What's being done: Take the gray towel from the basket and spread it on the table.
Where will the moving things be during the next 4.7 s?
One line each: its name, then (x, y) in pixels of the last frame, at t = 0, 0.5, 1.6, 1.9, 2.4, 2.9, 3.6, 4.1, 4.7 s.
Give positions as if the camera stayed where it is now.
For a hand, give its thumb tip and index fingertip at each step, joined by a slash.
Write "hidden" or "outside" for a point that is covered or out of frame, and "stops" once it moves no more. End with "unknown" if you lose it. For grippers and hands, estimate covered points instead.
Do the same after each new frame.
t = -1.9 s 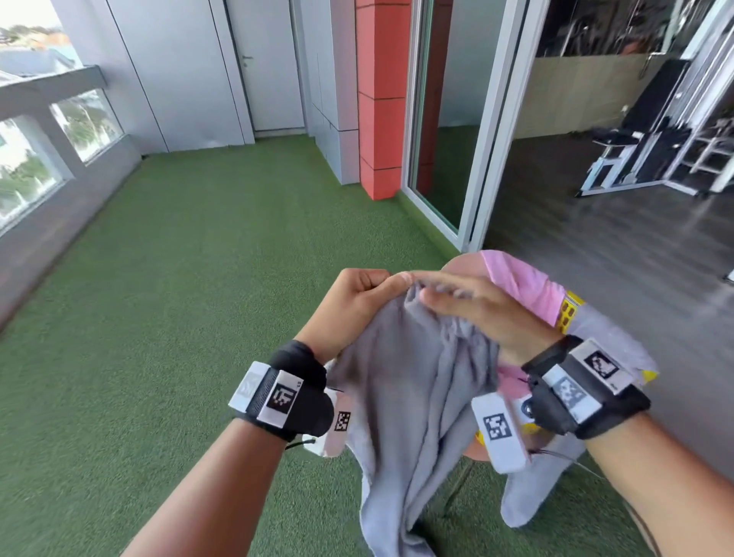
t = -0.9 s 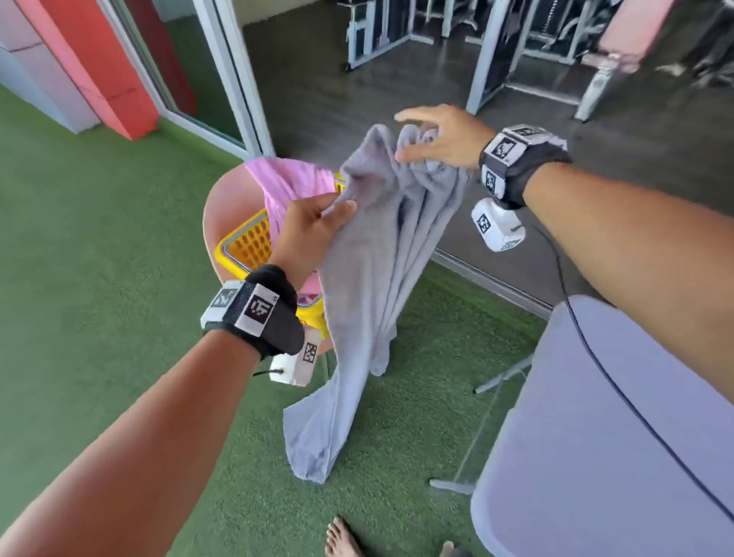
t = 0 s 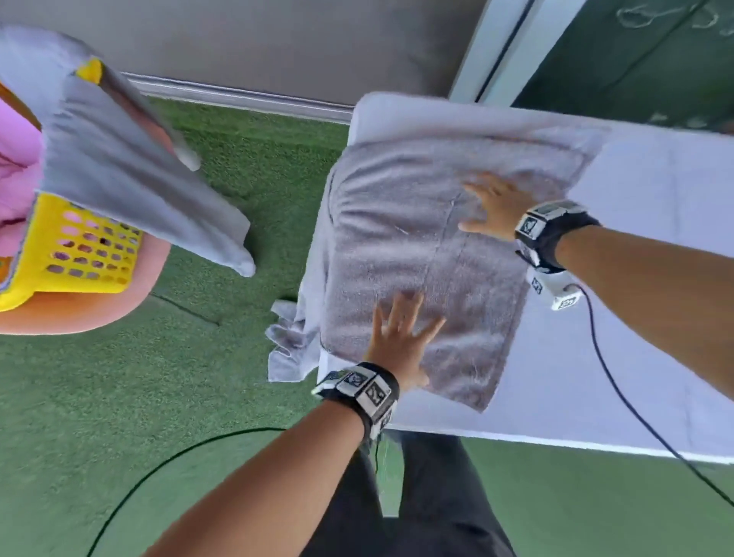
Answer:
large gray towel: (401, 264) (412, 250) (718, 310) outside outside outside outside outside (709, 335)
left hand: (435, 377)/(445, 312) (426, 388)/(465, 302) outside outside outside outside outside outside (662, 467)/(667, 465)
right hand: (460, 223)/(466, 178) (449, 250)/(464, 190) outside outside outside outside outside outside outside

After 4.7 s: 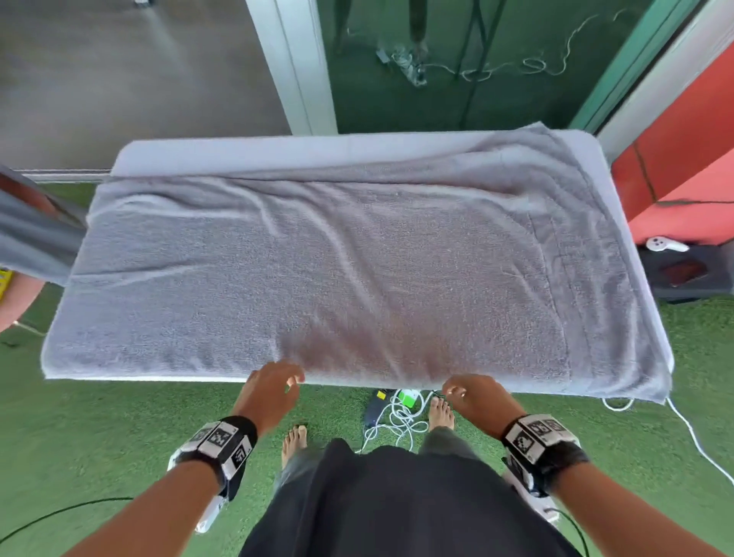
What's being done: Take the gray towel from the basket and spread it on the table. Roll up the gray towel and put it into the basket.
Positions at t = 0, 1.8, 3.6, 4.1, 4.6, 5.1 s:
large gray towel: (350, 273) (298, 287) (298, 287) (298, 287) (270, 282) (274, 282)

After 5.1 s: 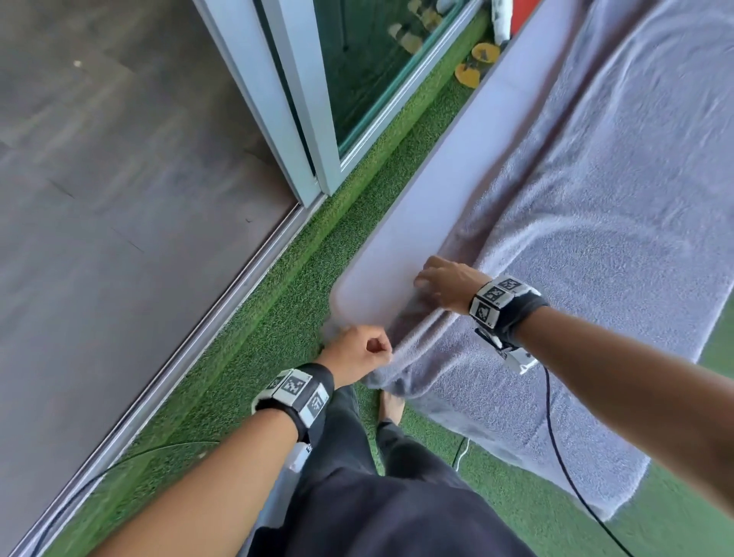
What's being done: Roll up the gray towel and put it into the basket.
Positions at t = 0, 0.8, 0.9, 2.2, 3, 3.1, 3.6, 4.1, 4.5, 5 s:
large gray towel: (608, 241) (594, 207) (589, 201) (578, 215) stops
left hand: (389, 355)/(389, 355) (337, 259)/(339, 271) (327, 253)/(327, 268) unknown
right hand: (442, 292)/(414, 286) (428, 219)/(424, 217) (432, 194)/(434, 202) unknown

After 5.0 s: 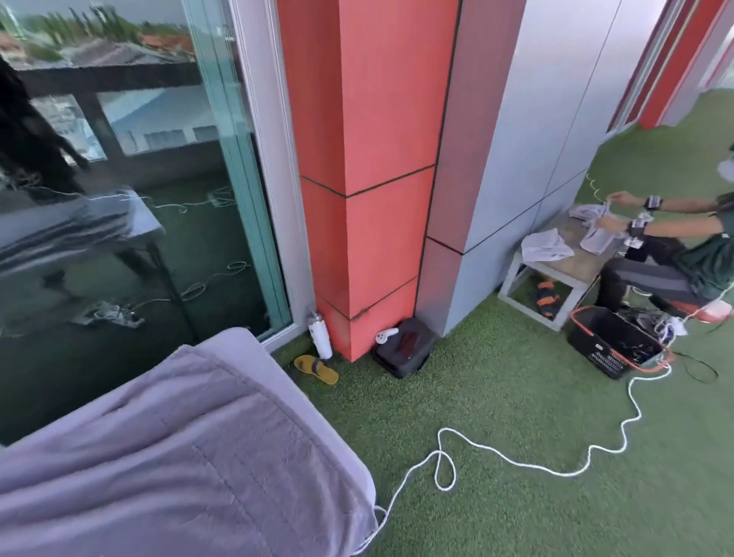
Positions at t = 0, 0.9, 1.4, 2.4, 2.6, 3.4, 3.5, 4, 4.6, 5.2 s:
large gray towel: (183, 477) (183, 477) (183, 477) (105, 485) (72, 489) (61, 498) (63, 498) (70, 487) (84, 473) (81, 473)

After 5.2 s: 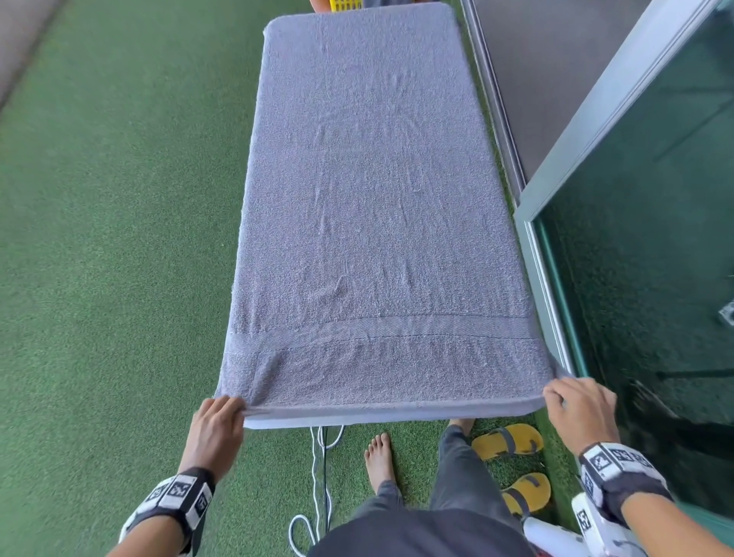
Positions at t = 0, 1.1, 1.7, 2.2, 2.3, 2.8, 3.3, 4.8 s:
large gray towel: (376, 195) (376, 227) (374, 203) (375, 197) stops
left hand: (241, 409)/(245, 417) (249, 390)/(251, 399) (250, 401)/(260, 384) (252, 387)/(262, 383) (258, 400)/(270, 387) (257, 378)/(260, 383) (255, 400)/(267, 380) (257, 388)/(271, 369)
right hand: (554, 387)/(548, 404) (536, 368)/(533, 385) (528, 385)/(514, 370) (522, 380)/(516, 377) (520, 392)/(510, 379) (524, 363)/(524, 374) (519, 381)/(507, 360) (510, 372)/(500, 352)

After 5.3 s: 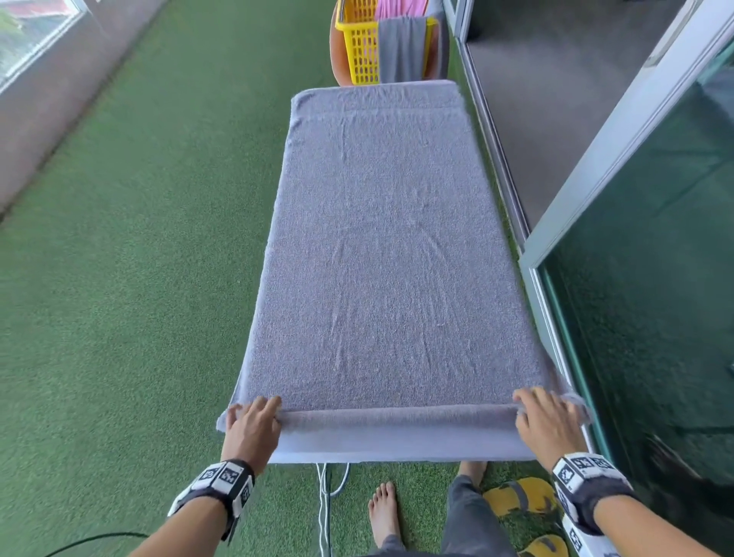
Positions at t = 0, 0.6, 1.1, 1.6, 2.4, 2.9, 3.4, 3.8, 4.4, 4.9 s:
large gray towel: (388, 247) (387, 256) (388, 252) (388, 253) (392, 284) (391, 279) (389, 277) (388, 264) stops
left hand: (271, 429)/(279, 417) (280, 431)/(289, 432) (274, 443)/(291, 412) (277, 417)/(289, 401) (272, 474)/(281, 467) (269, 441)/(283, 433) (268, 460)/(281, 435) (268, 431)/(282, 424) (271, 424)/(289, 409) (273, 424)/(291, 413)
right hand: (522, 428)/(516, 419) (509, 415)/(503, 413) (514, 423)/(502, 404) (522, 400)/(512, 395) (535, 462)/(525, 439) (541, 445)/(532, 441) (526, 448)/(517, 431) (531, 414)/(518, 403) (529, 434)/(517, 410) (524, 424)/(516, 404)

